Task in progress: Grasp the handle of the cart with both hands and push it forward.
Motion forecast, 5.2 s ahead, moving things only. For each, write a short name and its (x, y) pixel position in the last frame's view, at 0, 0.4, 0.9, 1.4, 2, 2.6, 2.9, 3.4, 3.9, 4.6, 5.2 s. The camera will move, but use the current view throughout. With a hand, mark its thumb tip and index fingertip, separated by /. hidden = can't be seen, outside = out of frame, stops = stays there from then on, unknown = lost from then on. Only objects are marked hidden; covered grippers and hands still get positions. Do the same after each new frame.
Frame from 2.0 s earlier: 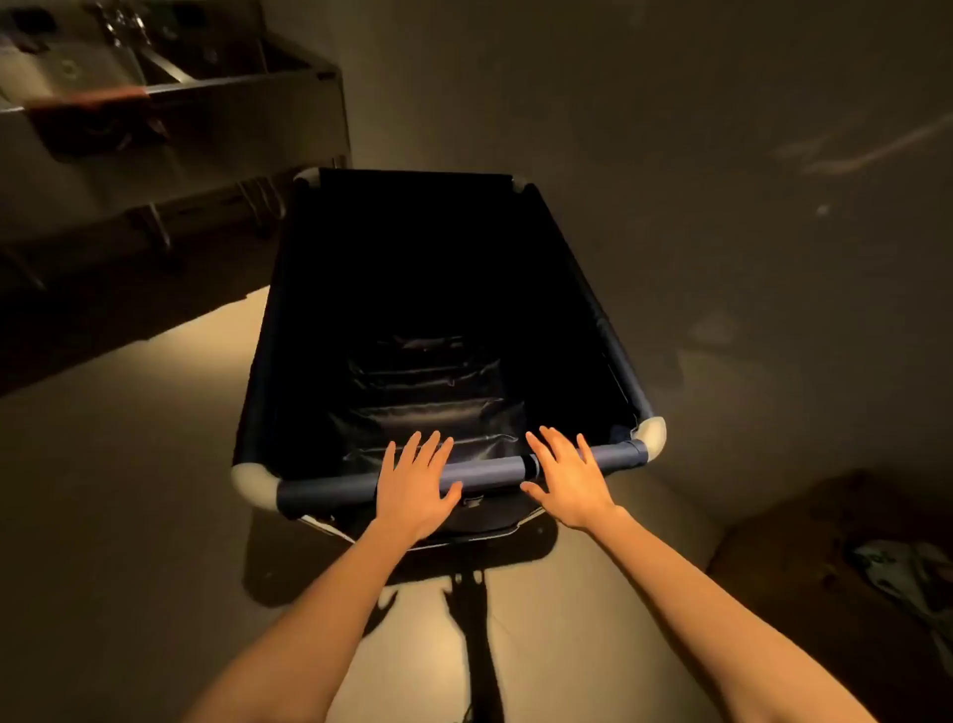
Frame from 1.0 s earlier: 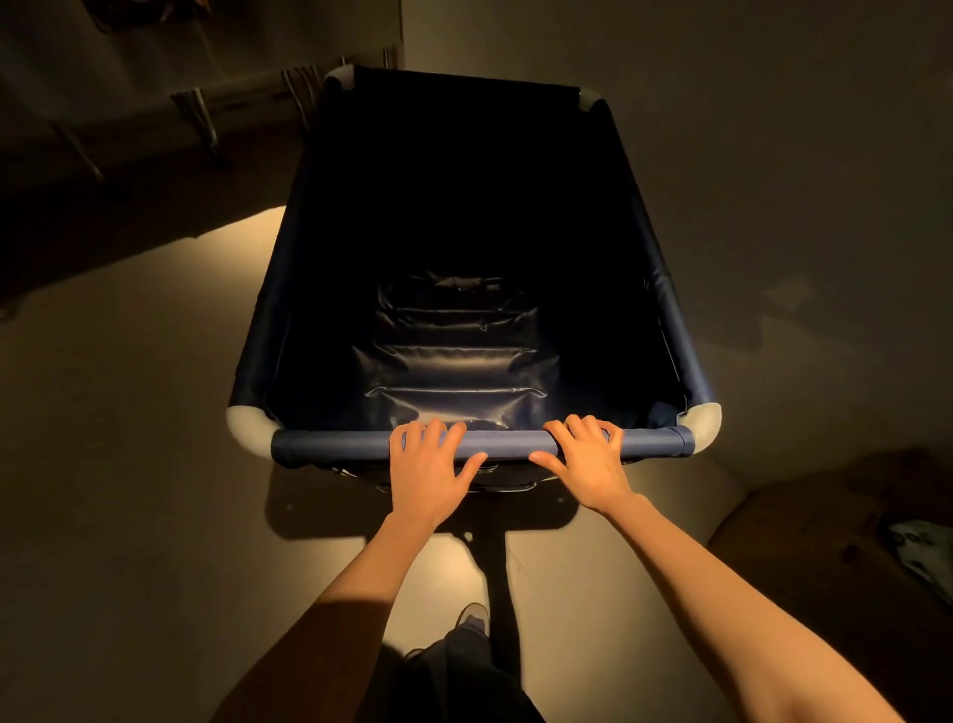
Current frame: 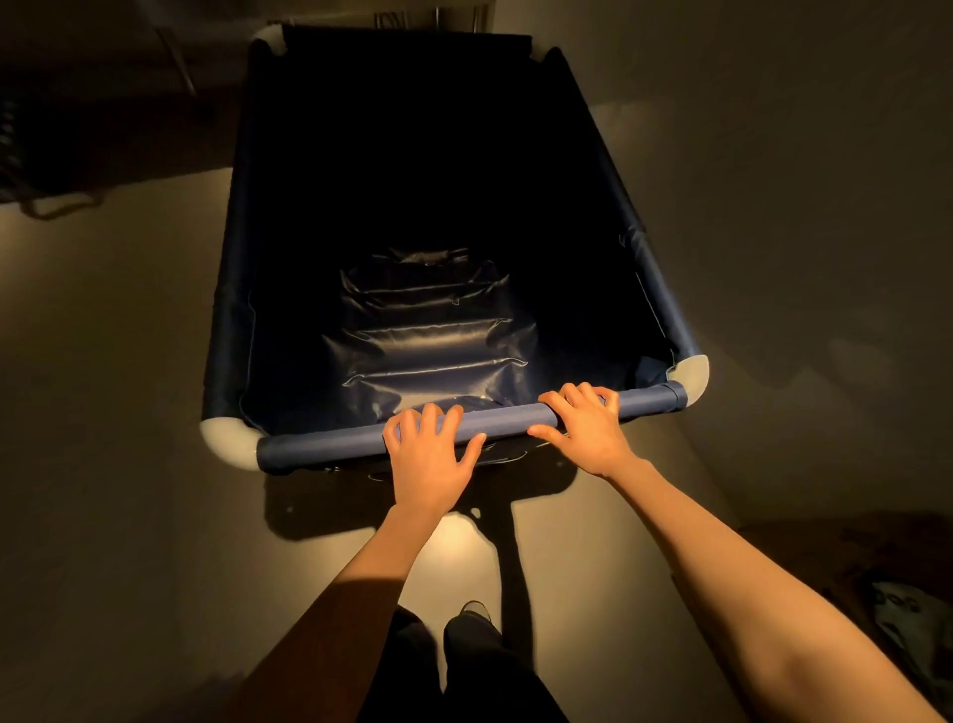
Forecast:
navy fabric laundry cart: (435, 241) (424, 271) (453, 348) (503, 463) (560, 467) (545, 385) (532, 340) (509, 284) (473, 245) (398, 195) (417, 225)
left hand: (477, 434)/(454, 414) (504, 460)/(478, 439) (536, 557)/(521, 517) (574, 707)/(572, 642) outside/(515, 677) (573, 601)/(519, 575) (572, 538)/(524, 517) (572, 462)/(526, 452) (560, 404)/(520, 403) (514, 321)/(479, 321) (551, 346)/(515, 350)
right hand: (530, 422)/(541, 401) (546, 442)/(559, 414) (592, 529)/(605, 490) (638, 689)/(651, 632) (615, 722)/(638, 665) (601, 597)/(629, 562) (601, 532)/(621, 497) (598, 449)/(606, 418) (586, 385)/(586, 359) (545, 287)/(534, 282) (586, 300)/(570, 289)

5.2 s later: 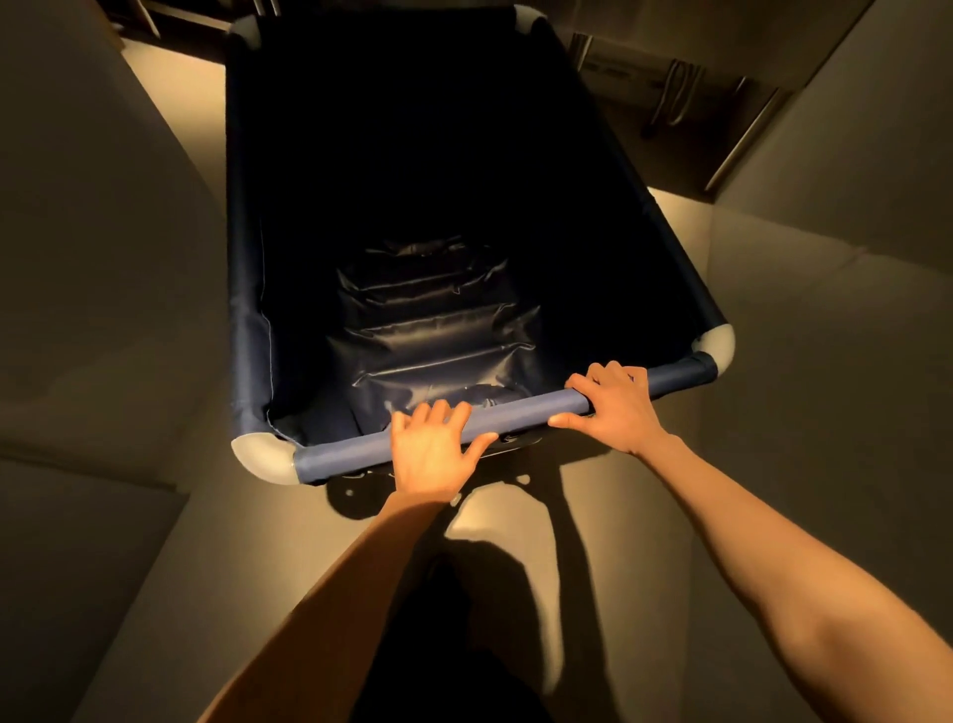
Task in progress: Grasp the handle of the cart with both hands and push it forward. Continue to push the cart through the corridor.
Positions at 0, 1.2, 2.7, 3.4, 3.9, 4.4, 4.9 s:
navy fabric laundry cart: (439, 236) (503, 338) (504, 116) (469, 62) (455, 60) (491, 95) (551, 155)
left hand: (489, 428)/(462, 407) (492, 557)/(463, 524) (512, 276)/(485, 269) (525, 201)/(498, 200) (537, 186)/(510, 195) (581, 220)/(546, 230) (647, 293)/(606, 301)
right hand: (550, 409)/(571, 392) (567, 555)/(595, 530) (559, 272)/(580, 270) (565, 192)/(574, 191) (568, 177)/(569, 165) (612, 208)/(617, 196) (675, 280)/(671, 260)

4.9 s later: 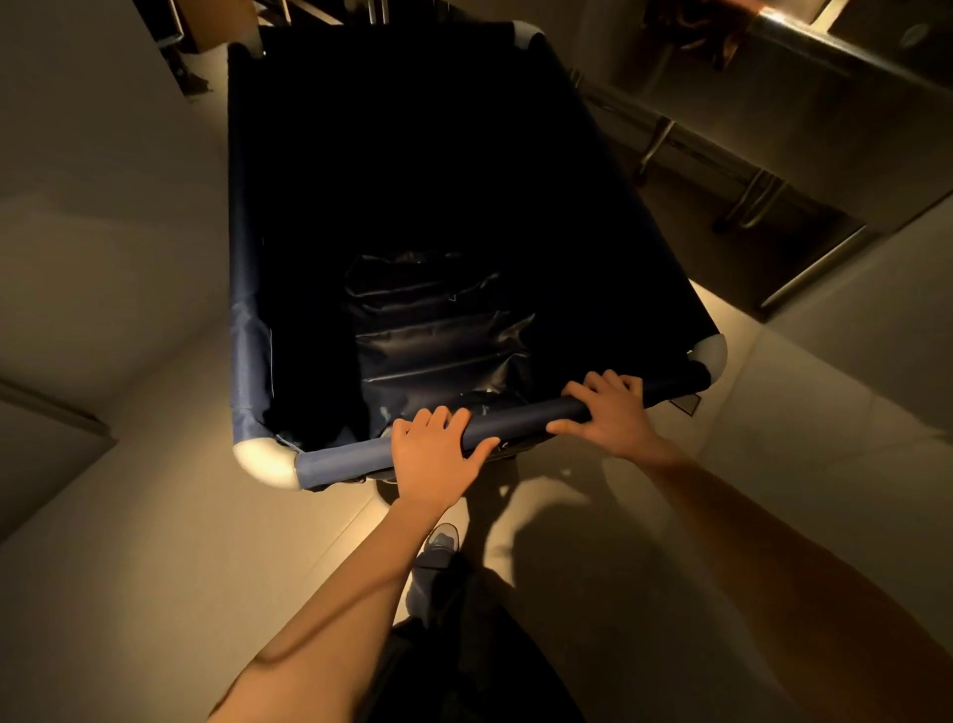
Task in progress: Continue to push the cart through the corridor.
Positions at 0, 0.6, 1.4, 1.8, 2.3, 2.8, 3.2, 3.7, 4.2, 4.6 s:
navy fabric laundry cart: (439, 246) (456, 253) (436, 135) (427, 89) (411, 49) (383, 9) outside outside outside outside
left hand: (491, 434)/(458, 422) (490, 431)/(458, 412) (456, 286)/(429, 283) (444, 230)/(419, 226) (433, 180)/(411, 179) (420, 131)/(400, 136) (409, 100)/(392, 109) (397, 76)/(376, 78) (378, 45)/(358, 47) (380, 37)/(360, 41)
right hand: (549, 426)/(567, 398) (548, 426)/(567, 401) (508, 289)/(533, 278) (491, 235)/(511, 224) (474, 178)/(492, 176) (461, 136)/(473, 129) (450, 110)/(460, 104) (431, 70)/(441, 67) (409, 35)/(415, 32) (407, 28)/(409, 24)

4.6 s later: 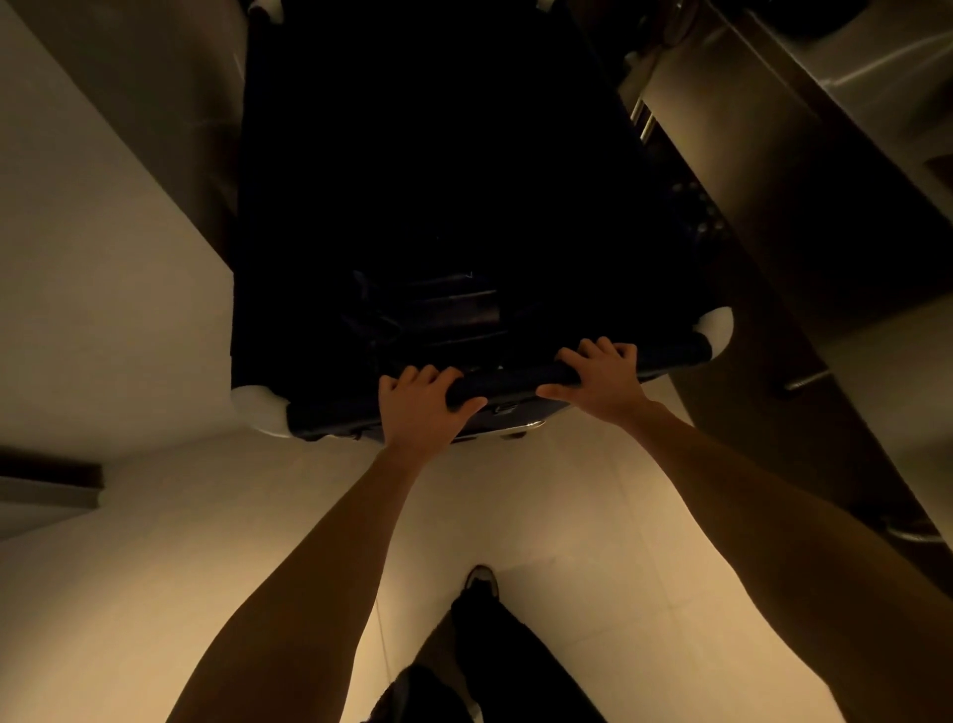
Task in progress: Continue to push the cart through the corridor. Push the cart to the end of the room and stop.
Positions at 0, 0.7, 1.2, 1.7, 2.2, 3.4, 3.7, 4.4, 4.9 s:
navy fabric laundry cart: (450, 212) (480, 324) (490, 377) (476, 302) (452, 200) (398, 65) (388, 42) (374, 18) outside
left hand: (480, 400)/(452, 382) (511, 538)/(479, 512) (523, 604)/(488, 566) (507, 502)/(475, 478) (486, 380)/(455, 367) (431, 212)/(407, 216) (419, 182)/(398, 189) (407, 149)/(386, 149) (397, 125)/(381, 126)
right hand: (540, 388)/(560, 361) (582, 527)/(597, 485) (592, 587)/(611, 540) (572, 487)/(590, 453) (540, 367)/(554, 344) (475, 208)/(491, 195) (462, 181)/(479, 172) (447, 147)/(466, 140) (435, 120)/(452, 115)

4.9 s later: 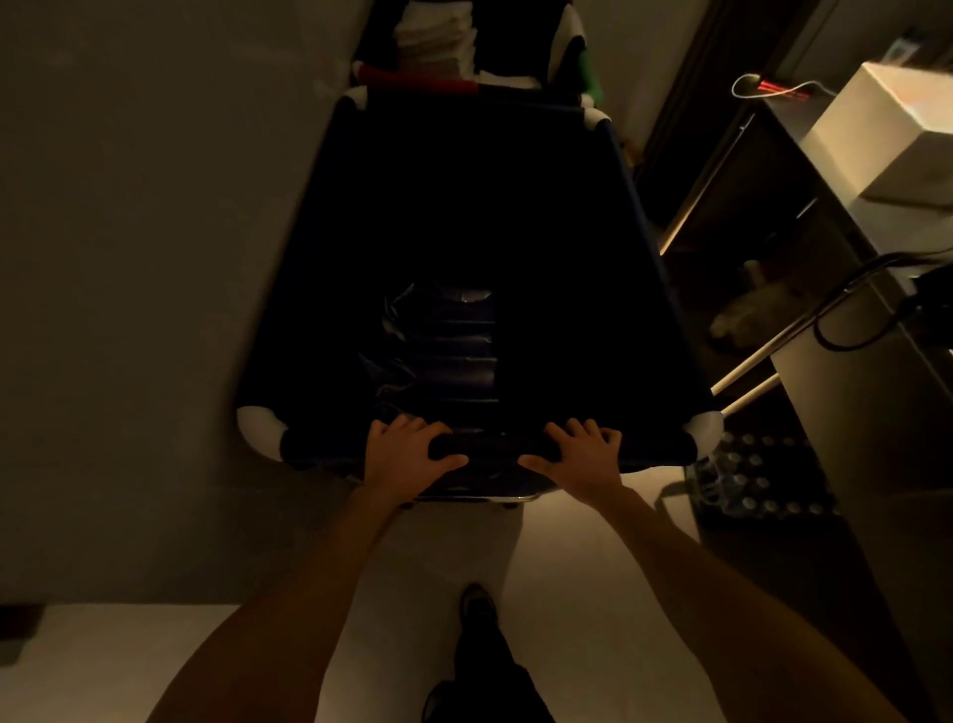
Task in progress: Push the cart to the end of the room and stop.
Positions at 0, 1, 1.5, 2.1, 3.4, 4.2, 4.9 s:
navy fabric laundry cart: (476, 286) (470, 280) (467, 281) (468, 277) (516, 299) (515, 290) (505, 285)
left hand: (466, 455)/(447, 433) (417, 456)/(421, 416) (421, 453)/(422, 414) (427, 440)/(413, 407) (559, 446)/(534, 401) (573, 463)/(561, 409) (558, 433)/(549, 407)
right hand: (518, 455)/(542, 428) (507, 458)/(525, 422) (510, 455)/(526, 419) (509, 444)/(527, 409) (669, 449)/(669, 400) (633, 444)/(623, 410) (616, 440)/(618, 415)

